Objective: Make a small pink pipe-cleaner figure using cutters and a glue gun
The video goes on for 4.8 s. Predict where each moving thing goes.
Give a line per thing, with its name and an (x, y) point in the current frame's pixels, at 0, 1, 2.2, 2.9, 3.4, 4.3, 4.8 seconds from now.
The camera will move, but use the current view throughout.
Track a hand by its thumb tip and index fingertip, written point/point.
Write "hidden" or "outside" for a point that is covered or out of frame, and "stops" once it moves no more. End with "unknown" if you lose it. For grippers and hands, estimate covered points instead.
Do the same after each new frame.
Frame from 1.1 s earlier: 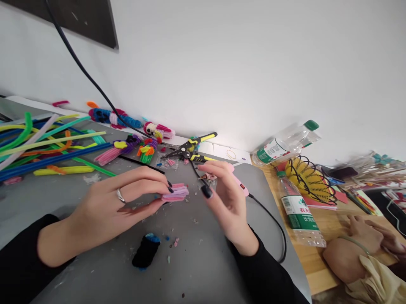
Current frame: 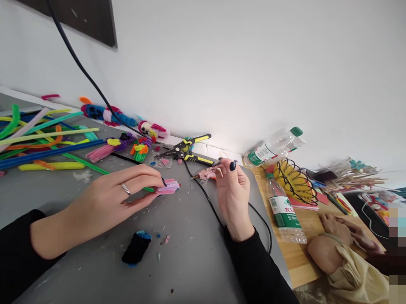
pink glue gun: (213, 173) (213, 173) (213, 173) (213, 173) (213, 173) (215, 174) (228, 165)
right hand: (231, 161)/(220, 164) (235, 160)/(236, 169) (212, 169)/(211, 186) (213, 167)/(214, 180) (223, 162)/(220, 177) (226, 179)/(232, 180) (239, 174)/(244, 180)

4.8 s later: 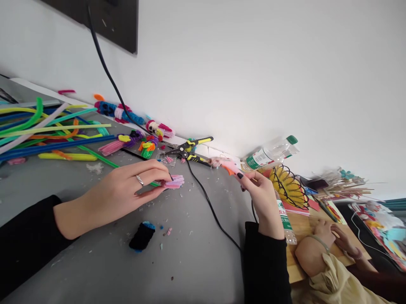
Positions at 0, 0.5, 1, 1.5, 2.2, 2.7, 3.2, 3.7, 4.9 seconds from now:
folded pink pipe-cleaner piece: (173, 182) (172, 179) (170, 174) (166, 166) (163, 161) (165, 165) (161, 173) (164, 168) (173, 186)
black and yellow cutters: (188, 149) (188, 149) (188, 149) (187, 150) (222, 149) (208, 158) (202, 160) (258, 134) (208, 160)
left hand: (166, 181)/(171, 184) (160, 176)/(169, 182) (158, 171)/(166, 174) (154, 165)/(160, 166) (150, 161)/(156, 159) (154, 166)/(160, 166) (161, 172)/(162, 168) (162, 166)/(159, 169) (166, 187)/(170, 194)
right hand: (238, 175)/(242, 181) (220, 161)/(225, 158) (198, 171)/(200, 151) (202, 156)/(194, 144) (229, 166)/(234, 154) (218, 175)/(221, 162) (206, 173)/(207, 161) (240, 149)/(249, 151) (185, 158)/(190, 167)

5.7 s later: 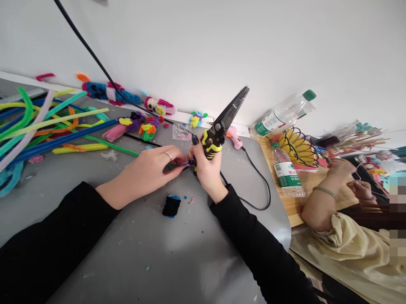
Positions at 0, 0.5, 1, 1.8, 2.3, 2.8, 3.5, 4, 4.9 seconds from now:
black and yellow cutters: (216, 137) (214, 138) (220, 135) (218, 133) hidden hidden (230, 135) (237, 136) (220, 138)

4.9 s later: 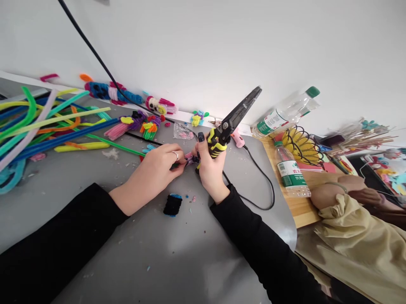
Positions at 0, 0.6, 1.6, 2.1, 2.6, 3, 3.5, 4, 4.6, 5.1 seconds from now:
black and yellow cutters: (221, 135) (241, 133) (234, 129) (214, 131) (217, 131) (228, 130) (219, 130) stops
right hand: (198, 136)/(203, 143) (222, 122)/(223, 140) (209, 123)/(211, 135) (192, 131)/(199, 139) stops

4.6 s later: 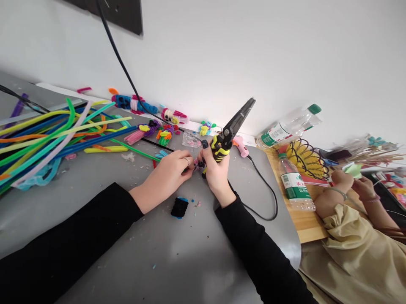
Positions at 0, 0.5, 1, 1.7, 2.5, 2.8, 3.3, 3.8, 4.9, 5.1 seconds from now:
black and yellow cutters: (224, 140) (225, 140) (228, 140) (228, 141) (228, 138) (224, 137) (224, 138) (233, 137) (246, 133) (232, 140)
left hand: (189, 166)/(191, 173) (189, 167)/(190, 174) (190, 167)/(190, 174) (191, 166)/(190, 174) (188, 167)/(190, 174) (189, 168)/(190, 174) (189, 168)/(190, 174) (189, 167)/(190, 173) (191, 165)/(192, 170) (192, 160)/(192, 158)
right hand: (205, 139)/(211, 147) (202, 140)/(210, 147) (202, 141)/(209, 147) (199, 141)/(208, 148) (201, 140)/(208, 147) (202, 139)/(209, 148) (201, 140)/(208, 148) (205, 137)/(212, 146) (222, 139)/(228, 140) (220, 151)/(225, 142)

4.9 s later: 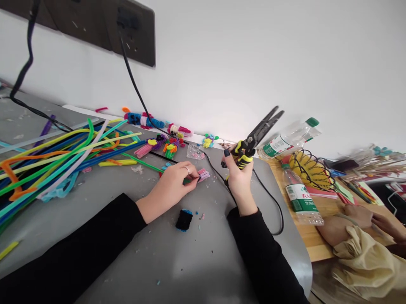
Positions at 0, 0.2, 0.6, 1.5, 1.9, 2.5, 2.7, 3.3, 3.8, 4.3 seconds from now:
folded pink pipe-cleaner piece: (202, 175) (205, 170) (203, 166) (203, 166) (202, 168) (198, 168) (198, 168) (197, 162) (198, 164) (197, 168)
black and yellow cutters: (246, 148) (234, 153) (211, 172) (210, 175) stops
left hand: (195, 177)/(197, 182) (196, 173)/(196, 170) (199, 170)/(192, 157) (192, 170)/(200, 159) (198, 170)/(200, 166) (190, 164)/(196, 164) (189, 164)/(195, 166) (196, 161)/(195, 157) (195, 165)/(196, 159) (196, 165)/(196, 167)
right hand: (224, 153)/(230, 153) (222, 163)/(227, 154) (204, 181)/(203, 163) (202, 169)/(202, 164) (204, 168)/(204, 169) (202, 169)/(199, 166) (202, 169)/(200, 166) (205, 168)/(205, 150) (203, 168)/(198, 162) (198, 170)/(191, 163)

